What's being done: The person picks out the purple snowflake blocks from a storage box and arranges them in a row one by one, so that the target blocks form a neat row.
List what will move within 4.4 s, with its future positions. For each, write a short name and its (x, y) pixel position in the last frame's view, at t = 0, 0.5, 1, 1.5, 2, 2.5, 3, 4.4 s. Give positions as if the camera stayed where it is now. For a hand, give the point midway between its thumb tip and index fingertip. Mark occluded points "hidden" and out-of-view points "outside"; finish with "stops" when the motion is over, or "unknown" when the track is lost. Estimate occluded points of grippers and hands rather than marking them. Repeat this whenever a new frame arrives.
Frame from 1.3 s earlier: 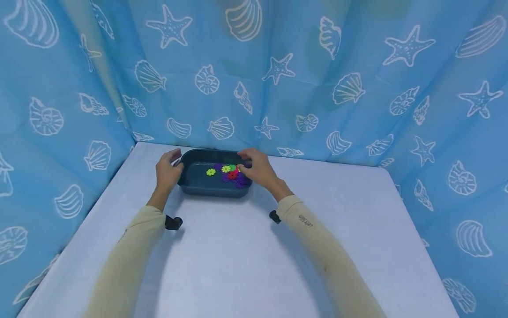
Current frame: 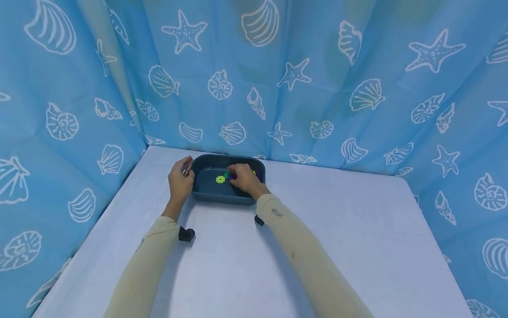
purple snowflake block: (232, 176) (235, 167) (271, 164) (279, 179) (280, 182) stops
right hand: (233, 174) (237, 165) (272, 162) (280, 177) (280, 179) (274, 169) (248, 173) (252, 172)

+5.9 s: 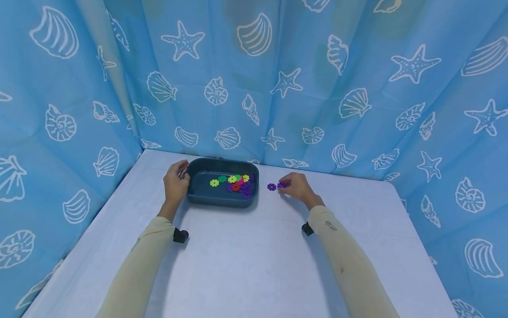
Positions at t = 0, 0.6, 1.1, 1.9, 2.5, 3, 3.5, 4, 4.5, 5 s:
purple snowflake block: hidden hidden hidden hidden hidden hidden hidden (238, 179) (250, 172) (282, 175)
right hand: (282, 185) (281, 187) (279, 182) (244, 180) (245, 187) (242, 184) (241, 183) (239, 178) (252, 170) (284, 173)

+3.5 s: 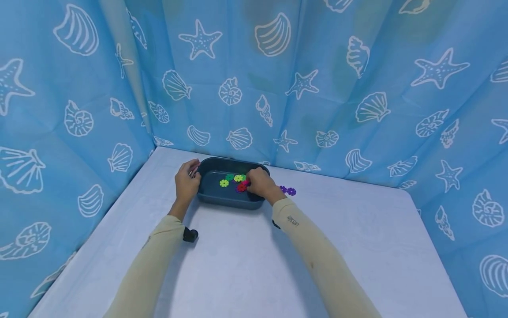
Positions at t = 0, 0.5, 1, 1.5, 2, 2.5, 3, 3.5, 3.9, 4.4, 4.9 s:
purple snowflake block: hidden (249, 180) (262, 173) (294, 177) (301, 191) stops
right hand: (251, 184) (250, 180) (263, 172) (295, 175) (303, 189) (302, 191) (302, 191) (298, 184) (269, 174) (257, 178) (260, 182)

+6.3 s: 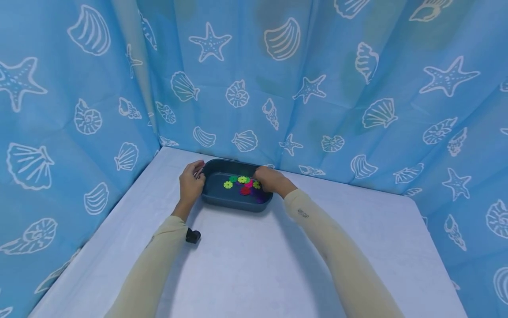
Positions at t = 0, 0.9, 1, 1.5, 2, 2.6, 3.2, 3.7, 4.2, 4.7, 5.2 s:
purple snowflake block: hidden (256, 185) (256, 184) (254, 185) (253, 183) (263, 171) (298, 180) (316, 195) (315, 197) stops
right hand: (263, 184) (260, 185) (259, 185) (256, 185) (255, 183) (265, 172) (300, 179) (317, 194) (316, 197) (315, 197) (299, 182)

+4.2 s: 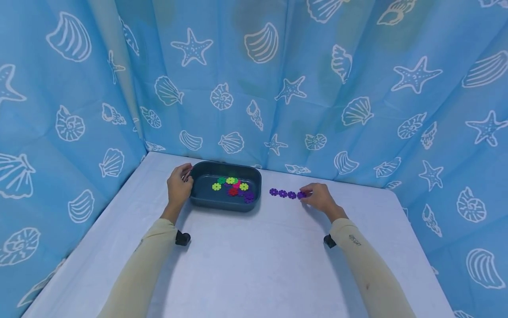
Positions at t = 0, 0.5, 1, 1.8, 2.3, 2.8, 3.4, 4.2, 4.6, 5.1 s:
right hand: (303, 194) (302, 195) (285, 181) (249, 190) (249, 192) (249, 192) (248, 191) (241, 190) stops

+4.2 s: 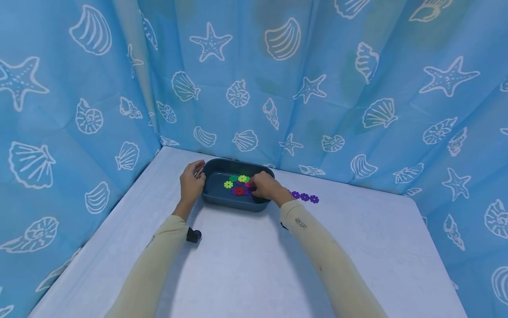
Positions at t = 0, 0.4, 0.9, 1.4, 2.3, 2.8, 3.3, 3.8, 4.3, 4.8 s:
purple snowflake block: (252, 187) (252, 187) (250, 188) (251, 186) (250, 179) (266, 178) (305, 182) (326, 199) stops
right hand: (254, 189) (253, 188) (254, 187) (253, 188) (253, 178) (270, 176) (306, 181) (326, 197) (325, 198) (321, 192)

